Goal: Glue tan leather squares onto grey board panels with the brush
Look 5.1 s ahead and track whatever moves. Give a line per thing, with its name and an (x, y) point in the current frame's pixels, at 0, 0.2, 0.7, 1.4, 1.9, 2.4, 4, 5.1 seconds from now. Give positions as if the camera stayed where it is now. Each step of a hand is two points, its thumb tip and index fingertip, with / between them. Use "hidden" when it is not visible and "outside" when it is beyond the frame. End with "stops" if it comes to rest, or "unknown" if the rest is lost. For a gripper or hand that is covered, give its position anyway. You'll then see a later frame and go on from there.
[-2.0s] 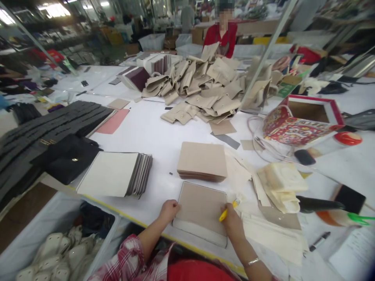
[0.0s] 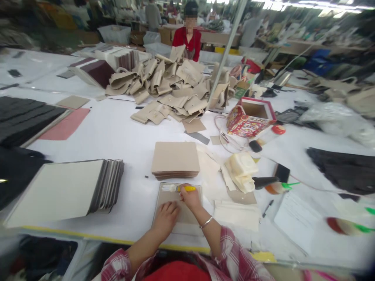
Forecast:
yellow-handled glue brush: (186, 189) (216, 198) (214, 191) (228, 198) (239, 211) (213, 207) (201, 190) (180, 208)
thin cream fabric strip: hidden hidden (211, 180) (219, 189) (226, 203) (189, 203) (181, 186) (175, 193)
grey board panel: (57, 190) (57, 190) (57, 190) (57, 190) (57, 190) (57, 190) (57, 190) (61, 204)
left hand: (175, 218)/(180, 209) (174, 217)/(179, 210) (175, 218)/(180, 209) (215, 203)/(210, 198) (219, 186)/(219, 188) (178, 199)/(176, 202) (163, 186)/(162, 192) (83, 227)/(93, 215)
right hand: (182, 187)/(180, 188) (212, 195)/(209, 195) (215, 190)/(212, 186) (226, 194)/(224, 190) (227, 208)/(232, 202) (206, 206)/(209, 204) (197, 189)/(198, 186) (167, 214)/(167, 204)

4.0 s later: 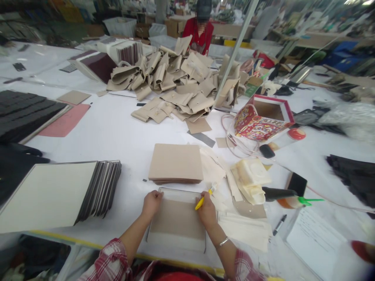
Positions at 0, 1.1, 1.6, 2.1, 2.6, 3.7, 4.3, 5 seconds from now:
yellow-handled glue brush: (203, 201) (177, 227) (201, 233) (234, 217) (168, 147) (248, 209) (231, 216) (213, 225)
thin cream fabric strip: (180, 196) (173, 208) hidden hidden hidden hidden hidden hidden
grey board panel: (49, 194) (11, 230) (171, 229) (181, 236) stops
tan leather square: (176, 162) (176, 162) (176, 162) (176, 162) (176, 162) (177, 163) (179, 184) (181, 216)
left hand: (161, 193)/(160, 200) (61, 247)/(74, 232) (177, 264)/(184, 245) (160, 245)/(160, 221) (188, 197)/(184, 175) (183, 180)/(181, 175) (173, 210)/(170, 193) (153, 219)/(151, 225)
right hand: (199, 198)/(200, 195) (161, 233)/(162, 221) (197, 230)/(195, 221) (224, 211)/(224, 197) (160, 147)/(162, 151) (237, 199)/(234, 190) (217, 207)/(223, 206) (204, 221)/(208, 220)

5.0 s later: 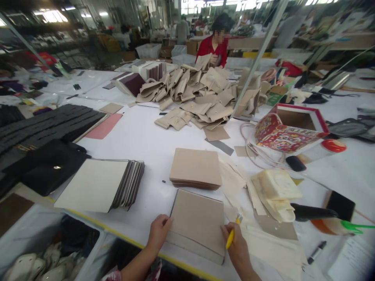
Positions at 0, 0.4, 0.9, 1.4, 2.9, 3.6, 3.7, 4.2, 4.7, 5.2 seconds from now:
yellow-handled glue brush: (233, 234) (230, 231) (229, 229) (228, 230) (199, 198) (236, 209) (239, 208) (247, 219) (266, 232) (265, 247)
thin cream fabric strip: hidden hidden hidden hidden hidden (232, 189) (232, 187) (235, 201) (248, 214) (236, 227)
left hand: (172, 218)/(170, 225) (173, 218)/(169, 226) (173, 218)/(168, 225) (173, 217)/(168, 224) (194, 235)/(198, 221) (193, 233)/(199, 223) (193, 234)/(199, 223) (206, 234)/(208, 216) (246, 232)/(251, 212) (241, 261)/(241, 226)
right hand: (224, 229)/(227, 229) (222, 226)/(225, 227) (223, 225)/(226, 227) (223, 225)/(226, 226) (195, 196)/(193, 196) (238, 208)/(234, 204) (240, 208)/(236, 204) (245, 218)/(243, 216) (256, 227)/(259, 225) (252, 250)/(255, 247)

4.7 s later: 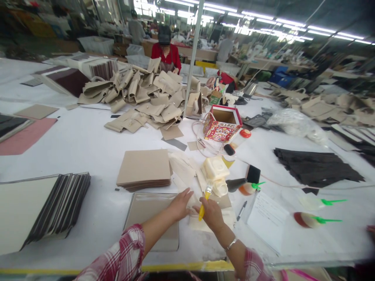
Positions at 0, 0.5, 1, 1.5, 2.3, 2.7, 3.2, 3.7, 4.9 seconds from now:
yellow-handled glue brush: (204, 205) (191, 216) (175, 211) (171, 204) (176, 198) (175, 193) (175, 193) (174, 194) (165, 209)
thin cream fabric strip: (192, 195) (171, 208) (148, 219) (152, 197) (151, 198) (150, 194) (152, 193) (153, 194) (149, 195)
grey board panel: (22, 212) (22, 212) (22, 212) (22, 212) (22, 212) (22, 212) (22, 212) (22, 212) outside
left hand: (190, 210)/(194, 193) (174, 235)/(180, 206) (144, 214)/(145, 213) (144, 206)/(148, 193) (141, 203)/(138, 206) (136, 194)/(133, 198) (137, 192)/(134, 197) (138, 192)/(134, 198) (3, 257)/(22, 238)
right hand: (197, 204)/(200, 201) (181, 222)/(184, 219) (167, 216)/(171, 212) (165, 207)/(168, 204) (168, 198)/(173, 198) (169, 193)/(173, 192) (170, 193)/(173, 191) (171, 194)/(173, 191) (156, 211)/(159, 201)

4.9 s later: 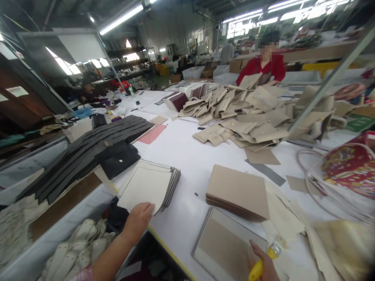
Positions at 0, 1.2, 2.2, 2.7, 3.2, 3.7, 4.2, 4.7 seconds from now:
yellow-handled glue brush: (261, 264) outside hidden hidden hidden (244, 169) (304, 225) (343, 280)
grey board panel: (144, 190) (234, 257) (231, 260) stops
tan leather square: (238, 190) (238, 190) (238, 190) (238, 190) (238, 190) (238, 190) (238, 190) (239, 175)
left hand: (147, 213)/(154, 206) (212, 244)/(207, 227) unknown
right hand: (247, 257)/(250, 245) outside/(268, 275) unknown

